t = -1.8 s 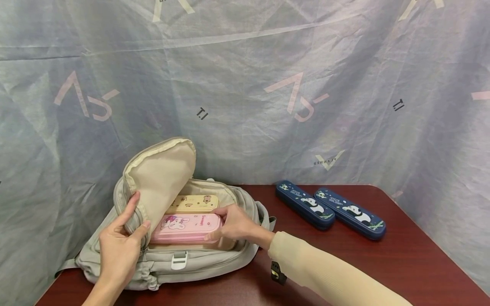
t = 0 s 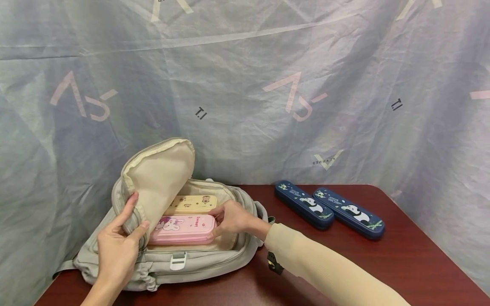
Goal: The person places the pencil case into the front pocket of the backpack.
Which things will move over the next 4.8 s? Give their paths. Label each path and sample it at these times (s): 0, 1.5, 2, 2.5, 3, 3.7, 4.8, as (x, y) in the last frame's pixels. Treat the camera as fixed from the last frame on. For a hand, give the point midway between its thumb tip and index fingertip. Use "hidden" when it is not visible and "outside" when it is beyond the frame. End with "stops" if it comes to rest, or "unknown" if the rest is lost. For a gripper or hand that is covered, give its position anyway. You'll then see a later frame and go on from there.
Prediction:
right hand: (209, 227) (209, 226) (227, 224) (281, 227) (333, 230) (373, 231) (372, 223)

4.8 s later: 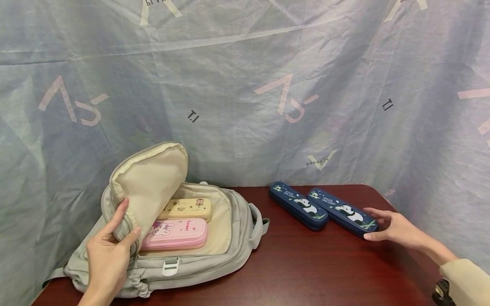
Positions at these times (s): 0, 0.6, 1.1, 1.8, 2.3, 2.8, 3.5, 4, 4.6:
navy panda pencil case: (343, 212) (343, 212) (343, 212) (350, 215) (357, 218) (358, 219) (367, 222) (373, 222) (373, 218)
right hand: (366, 223) (363, 221) (364, 222) (376, 226) (386, 226) (385, 227) (396, 226) (404, 226) (406, 220)

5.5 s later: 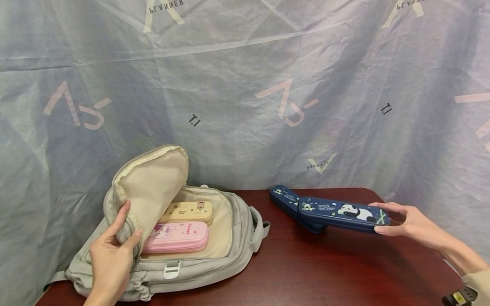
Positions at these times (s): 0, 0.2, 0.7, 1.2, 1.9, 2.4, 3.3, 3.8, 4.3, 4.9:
navy panda pencil case: (343, 214) (335, 213) (308, 207) (278, 206) (251, 204) (232, 202) (207, 203) (200, 203) (196, 202) (191, 202)
right hand: (374, 215) (364, 214) (337, 208) (306, 205) (277, 201) (258, 199) (232, 199) (224, 199) (221, 198) (217, 199)

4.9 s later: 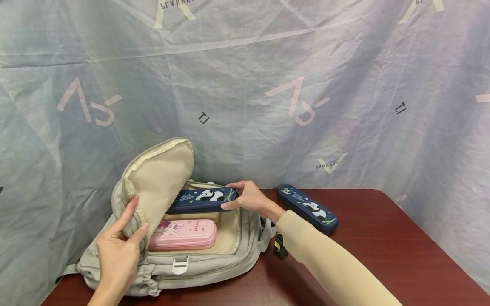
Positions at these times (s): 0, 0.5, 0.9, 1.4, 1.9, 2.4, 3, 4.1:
right hand: (224, 197) (220, 196) (216, 196) (213, 196) (209, 197) (206, 198) (207, 200) (252, 205)

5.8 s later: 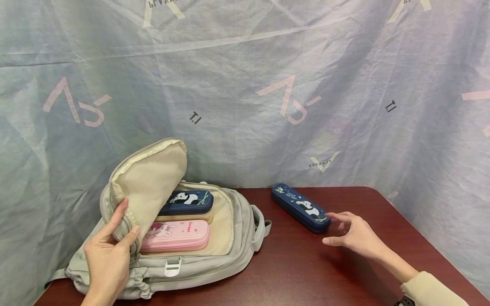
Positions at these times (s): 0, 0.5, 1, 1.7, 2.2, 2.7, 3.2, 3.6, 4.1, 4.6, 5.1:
navy panda pencil case: (301, 207) (301, 207) (301, 207) (302, 208) (307, 213) (309, 216) (314, 222) stops
right hand: (325, 228) (324, 221) (320, 219) (320, 218) (329, 223) (332, 225) (339, 228) (342, 228) stops

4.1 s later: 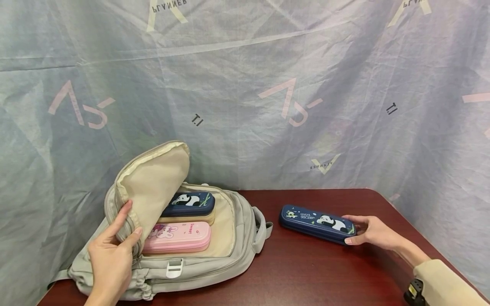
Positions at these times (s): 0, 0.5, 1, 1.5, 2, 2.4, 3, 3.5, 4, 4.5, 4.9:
navy panda pencil case: (318, 224) (318, 225) (317, 225) (318, 223) (316, 220) (309, 214) (281, 215) (254, 217) (226, 218) (207, 220) (197, 222)
right hand: (345, 229) (345, 228) (345, 228) (344, 225) (343, 221) (336, 215) (311, 215) (282, 217) (254, 216) (237, 215) (226, 216)

